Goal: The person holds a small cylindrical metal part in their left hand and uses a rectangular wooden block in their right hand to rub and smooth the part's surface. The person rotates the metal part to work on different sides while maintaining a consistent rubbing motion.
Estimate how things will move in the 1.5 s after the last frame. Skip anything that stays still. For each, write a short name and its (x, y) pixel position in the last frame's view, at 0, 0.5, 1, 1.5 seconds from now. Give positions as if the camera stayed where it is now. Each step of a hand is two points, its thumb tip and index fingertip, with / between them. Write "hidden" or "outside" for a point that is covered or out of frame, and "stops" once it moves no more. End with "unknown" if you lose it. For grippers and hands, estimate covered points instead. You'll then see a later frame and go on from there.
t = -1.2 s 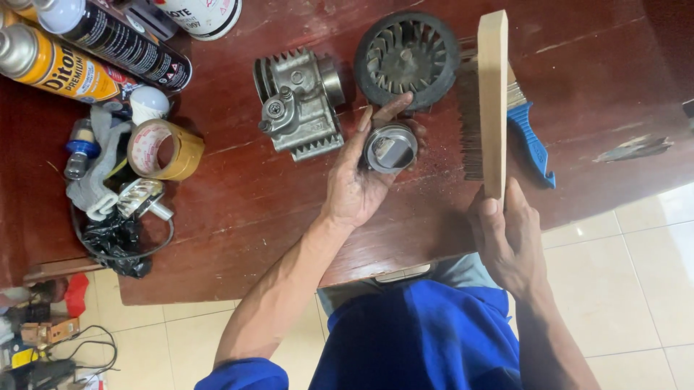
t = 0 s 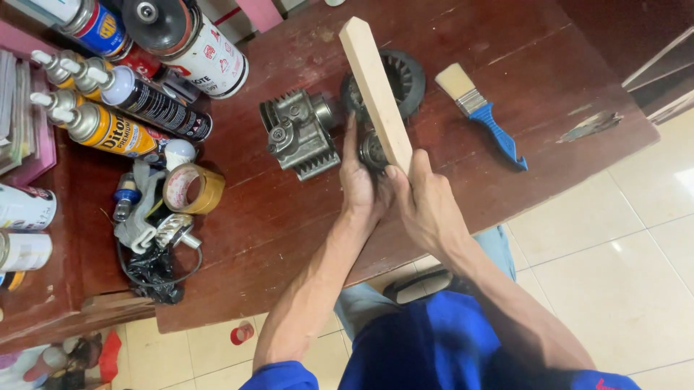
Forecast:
wooden-handled wire brush: (378, 100) (378, 113) (372, 122) (367, 102)
left hand: (353, 120)/(380, 113) (361, 128)/(385, 138) (361, 130)/(380, 137) (360, 136)/(382, 144)
right hand: (394, 173)/(409, 178) (392, 179)/(409, 183) (384, 189)/(406, 190) (384, 170)/(406, 173)

